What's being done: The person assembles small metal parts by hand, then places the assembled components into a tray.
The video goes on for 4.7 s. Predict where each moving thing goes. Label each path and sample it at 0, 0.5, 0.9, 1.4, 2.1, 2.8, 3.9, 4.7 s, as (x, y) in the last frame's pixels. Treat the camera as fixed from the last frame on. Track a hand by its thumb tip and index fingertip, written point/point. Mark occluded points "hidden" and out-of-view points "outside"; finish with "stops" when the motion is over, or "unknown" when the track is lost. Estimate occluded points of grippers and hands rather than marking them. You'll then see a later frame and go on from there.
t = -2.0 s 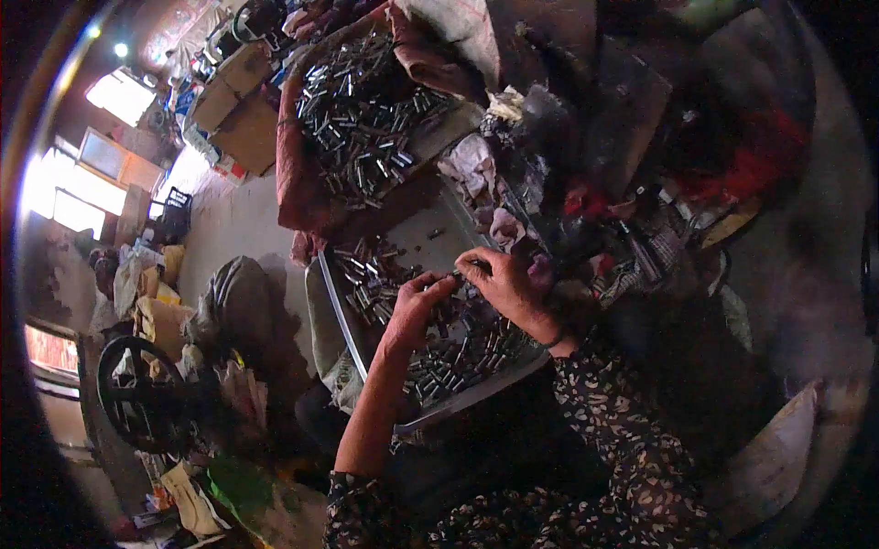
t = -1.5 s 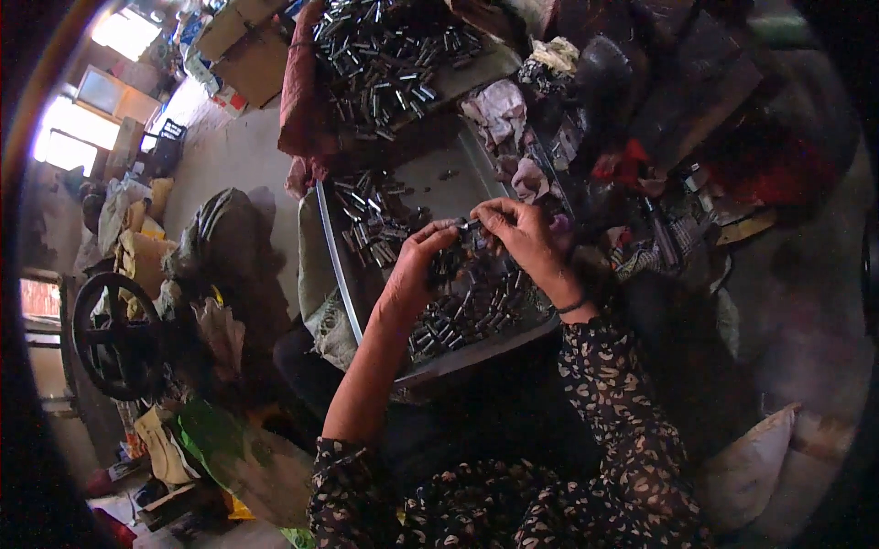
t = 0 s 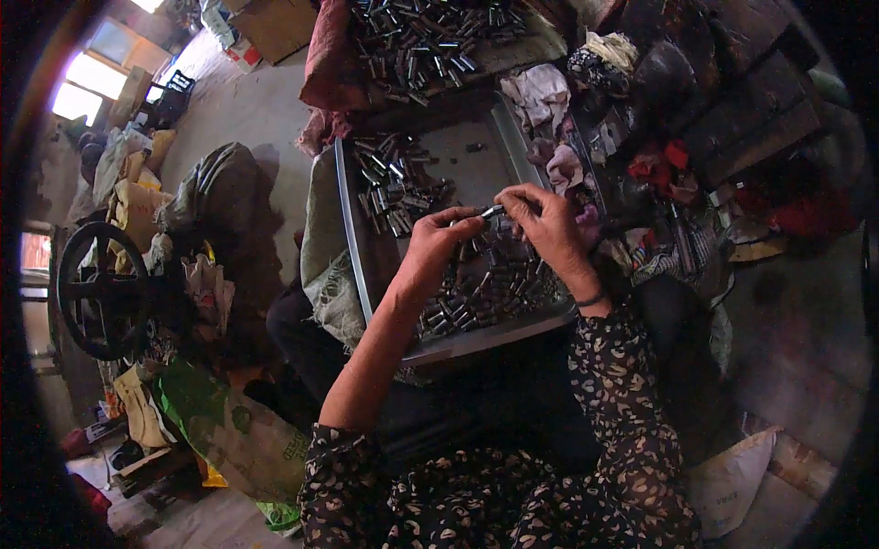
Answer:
green press handwheel with red cloth wrap: (780, 121) (780, 121) (780, 121) (780, 121) (780, 121) (780, 121) (787, 95) (792, 101)
small shiny metal tube: (490, 211) (484, 220) (507, 241) (507, 241) (524, 238) (529, 246) (578, 145) (599, 137)
left hand: (478, 222)/(482, 219) (475, 228)/(477, 226) (502, 245)/(505, 243) (503, 249)/(506, 244) (511, 245)/(515, 241) (519, 254)/(521, 251) (572, 139)/(575, 155) (598, 135)/(590, 141)
right hand: (504, 199)/(502, 199) (498, 209)/(496, 210) (652, 175)/(654, 175) (646, 168)/(649, 172) (543, 224)/(535, 228) (545, 235)/(533, 238) (835, 170)/(857, 188) (836, 177)/(858, 195)

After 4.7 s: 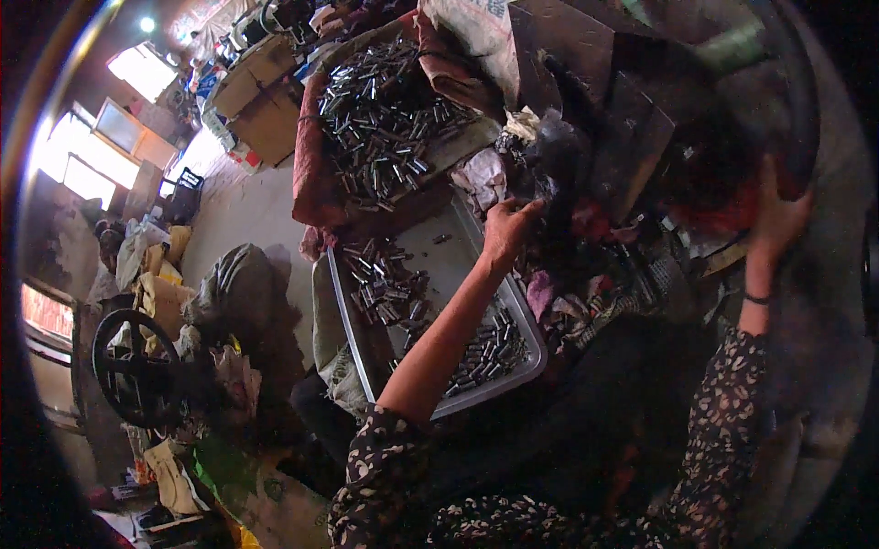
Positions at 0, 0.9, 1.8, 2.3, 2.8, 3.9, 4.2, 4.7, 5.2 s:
green press handwheel with red cloth wrap: (707, 89) (657, 87) stops
handful of metal tubes: hidden (394, 334) (391, 300) (385, 284) (379, 268) (438, 304) hidden hidden hidden
left hand: (537, 203)/(535, 209) (371, 317)/(390, 302) (376, 279)/(389, 276) (426, 248)/(415, 250) (369, 244)/(385, 241) (447, 287)/(453, 280) (446, 281)/(452, 274) (450, 289)/(448, 275) (456, 287)/(460, 281)
right hand: (771, 142)/(805, 143) (397, 267)/(390, 260) (455, 266)/(454, 256) (476, 280)/(474, 269) (467, 271)/(470, 261) (472, 267)/(470, 260) (470, 265)/(466, 265) (467, 266)/(466, 270) (471, 273)/(472, 268)

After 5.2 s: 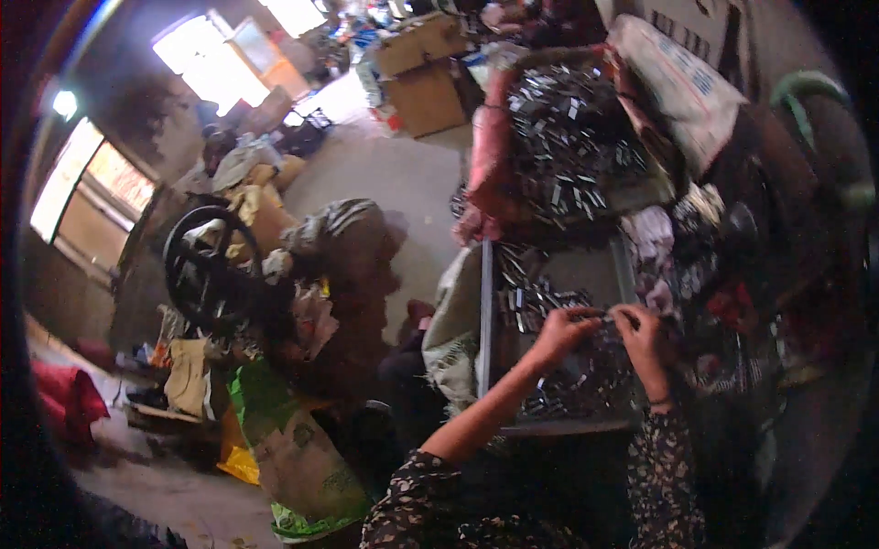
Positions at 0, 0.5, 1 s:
right hand: (617, 313)/(617, 308) (612, 312)/(608, 315) (606, 323)/(604, 324)

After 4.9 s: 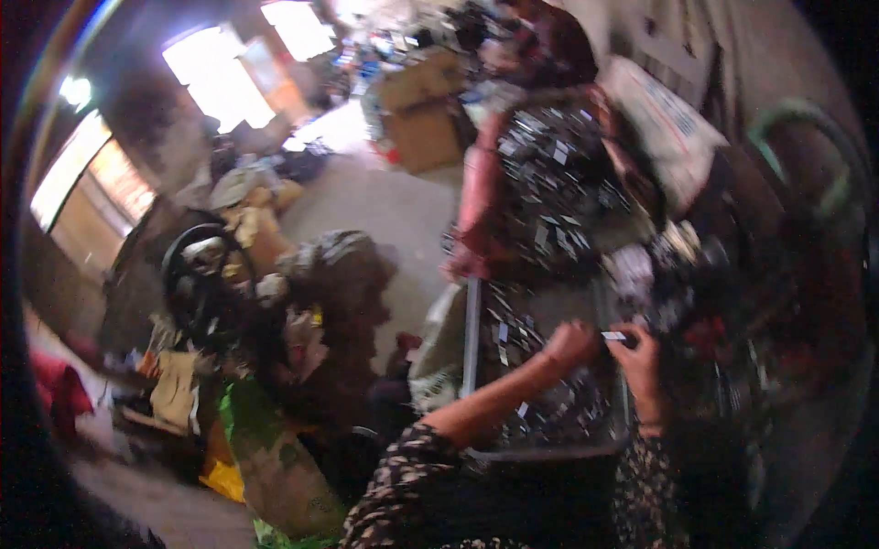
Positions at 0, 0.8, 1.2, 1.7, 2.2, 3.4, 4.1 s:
small shiny metal tube: (614, 336) (613, 346) (601, 363) (584, 370) (587, 370) (603, 376) (641, 367)
left hand: (576, 346)/(579, 337) (586, 335)/(591, 340) (590, 365)/(592, 358) (574, 379)/(581, 367) (579, 379)/(581, 367) (585, 376)/(593, 384) (633, 369)/(634, 368)
right hand: (609, 341)/(612, 331) (618, 346)/(620, 333) (616, 362)/(618, 359) (601, 365)/(597, 365) (600, 369)/(596, 367) (624, 364)/(618, 366) (656, 353)/(651, 354)

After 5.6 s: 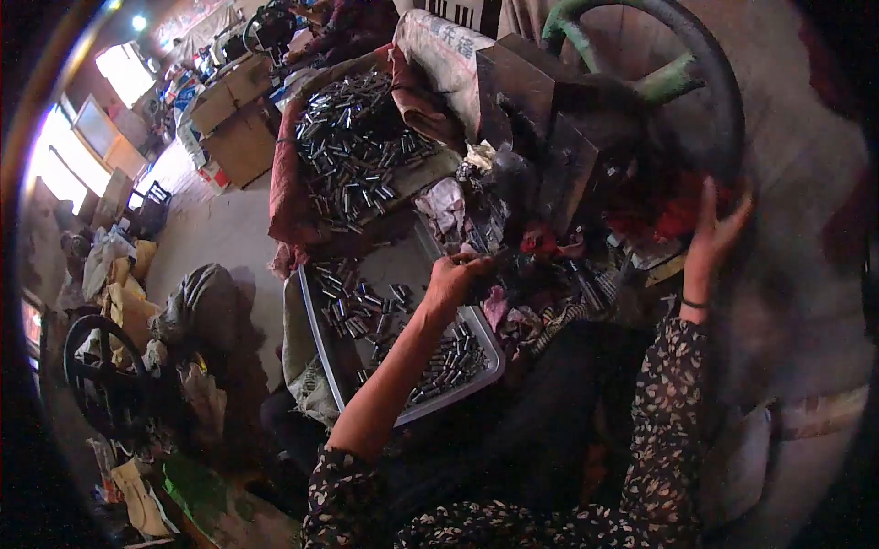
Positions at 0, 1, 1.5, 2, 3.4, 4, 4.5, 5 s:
small shiny metal tube: (493, 258) (493, 227) (490, 232) hidden hidden hidden hidden hidden
handful of metal tubes: hidden hidden hidden (355, 336) hidden (366, 317) (372, 313) (383, 314)
left hand: (488, 259)/(489, 263) (492, 224)/(480, 226) (476, 238)/(477, 238) (336, 316)/(347, 308) (403, 320)/(406, 306) (361, 305)/(374, 305) (353, 284)/(372, 285) (389, 282)/(382, 281)
right hand: (707, 178)/(744, 173) (705, 127)/(734, 119) (660, 208)/(677, 188) (419, 266)/(415, 252) (442, 276)/(438, 266) (440, 324)/(435, 316) (446, 281)/(442, 270) (442, 286)/(436, 275)

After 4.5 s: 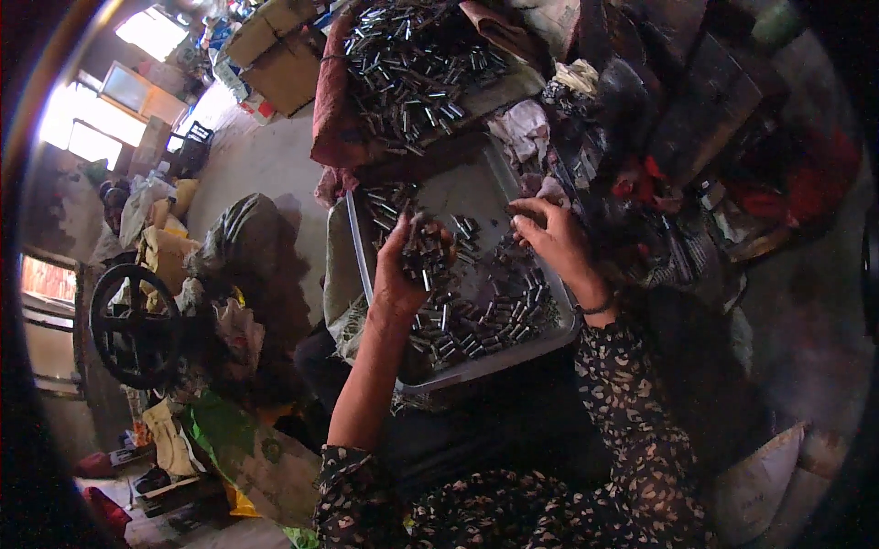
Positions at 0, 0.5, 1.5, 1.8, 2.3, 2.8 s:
handful of metal tubes: (424, 254) (438, 255) (464, 257) hidden hidden hidden
left hand: (403, 219)/(426, 219) (446, 215)/(437, 214) (475, 248)/(481, 231) (481, 237)/(487, 232) (484, 241)/(480, 229) (492, 239)/(492, 236)
right hand: (516, 220)/(511, 207) (511, 226)/(505, 212) (504, 217)/(502, 216) (507, 216)/(502, 219) stops

